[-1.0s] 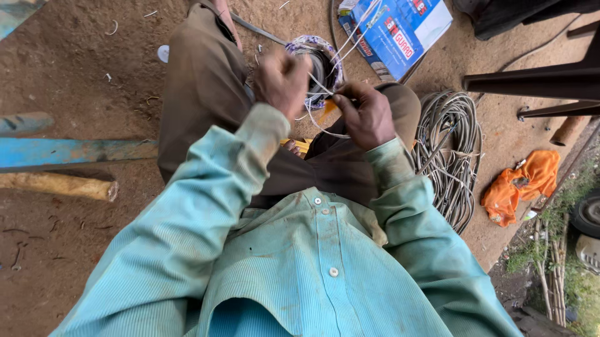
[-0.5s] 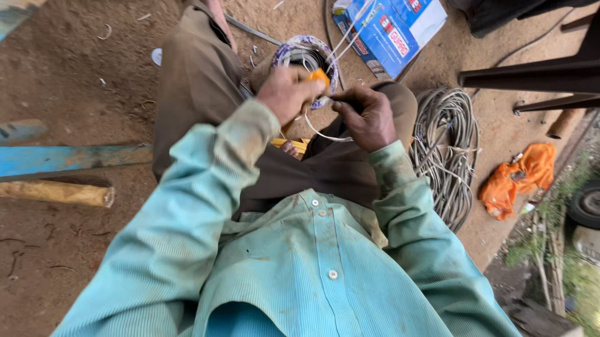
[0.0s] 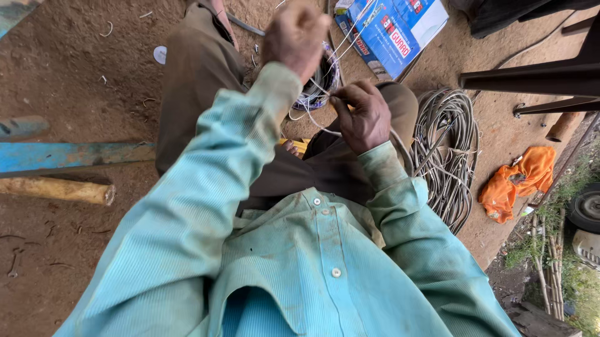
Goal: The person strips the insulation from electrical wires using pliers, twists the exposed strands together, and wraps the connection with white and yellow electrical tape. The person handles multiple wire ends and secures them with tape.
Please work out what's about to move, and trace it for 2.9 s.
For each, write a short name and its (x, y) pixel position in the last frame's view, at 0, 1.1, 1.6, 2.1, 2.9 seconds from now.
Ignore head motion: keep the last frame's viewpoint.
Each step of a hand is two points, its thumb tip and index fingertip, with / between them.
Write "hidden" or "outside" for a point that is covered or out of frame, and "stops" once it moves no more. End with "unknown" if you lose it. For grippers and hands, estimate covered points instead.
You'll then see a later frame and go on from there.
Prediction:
yellow electrical tape: hidden (344, 66) (324, 103) (318, 94) (321, 69)
left hand: (330, 18)/(321, 26) (346, 69)/(338, 79) (312, 91)/(314, 79) (331, 91)/(320, 77) (333, 66)/(330, 75)
right hand: (332, 99)/(338, 93) (336, 102)/(341, 92) (332, 89)/(332, 87) (329, 83)/(325, 83) (328, 83)/(326, 79)

